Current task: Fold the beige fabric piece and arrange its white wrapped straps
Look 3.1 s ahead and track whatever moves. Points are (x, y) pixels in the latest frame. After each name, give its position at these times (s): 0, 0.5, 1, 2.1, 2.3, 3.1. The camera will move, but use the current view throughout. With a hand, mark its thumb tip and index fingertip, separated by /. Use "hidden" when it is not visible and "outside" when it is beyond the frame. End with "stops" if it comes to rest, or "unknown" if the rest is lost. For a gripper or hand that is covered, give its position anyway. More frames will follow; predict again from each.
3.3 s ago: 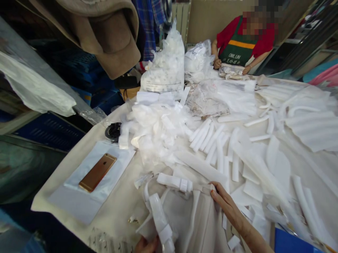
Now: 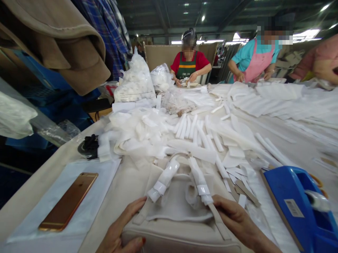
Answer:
beige fabric bag with white wrapped straps: (177, 221) (179, 216) (179, 224) (177, 241) (177, 240) (177, 231)
right hand: (212, 209)/(207, 213) (219, 215)/(219, 221) (231, 233)/(216, 213) (212, 235)/(210, 221) (214, 242)/(204, 225) (199, 212)/(205, 215)

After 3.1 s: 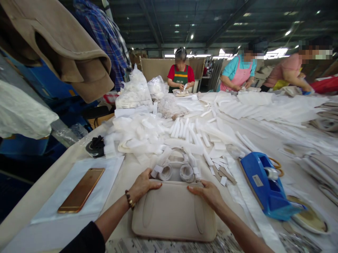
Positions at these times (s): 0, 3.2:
beige fabric bag with white wrapped straps: (174, 204) (185, 182)
left hand: (162, 184)/(159, 176) (178, 156)/(179, 161)
right hand: (190, 187)/(196, 191) (335, 219)/(329, 217)

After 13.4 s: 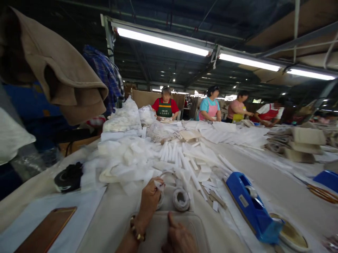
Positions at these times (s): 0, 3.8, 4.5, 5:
beige fabric bag with white wrapped straps: (166, 228) (164, 230) (164, 233) (164, 237)
left hand: (162, 185)/(164, 185) (170, 203)/(172, 206) unknown

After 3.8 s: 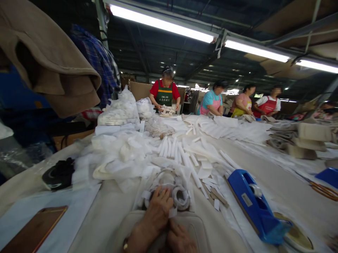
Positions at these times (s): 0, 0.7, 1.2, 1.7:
beige fabric bag with white wrapped straps: (164, 228) (164, 233) (164, 238) (164, 243)

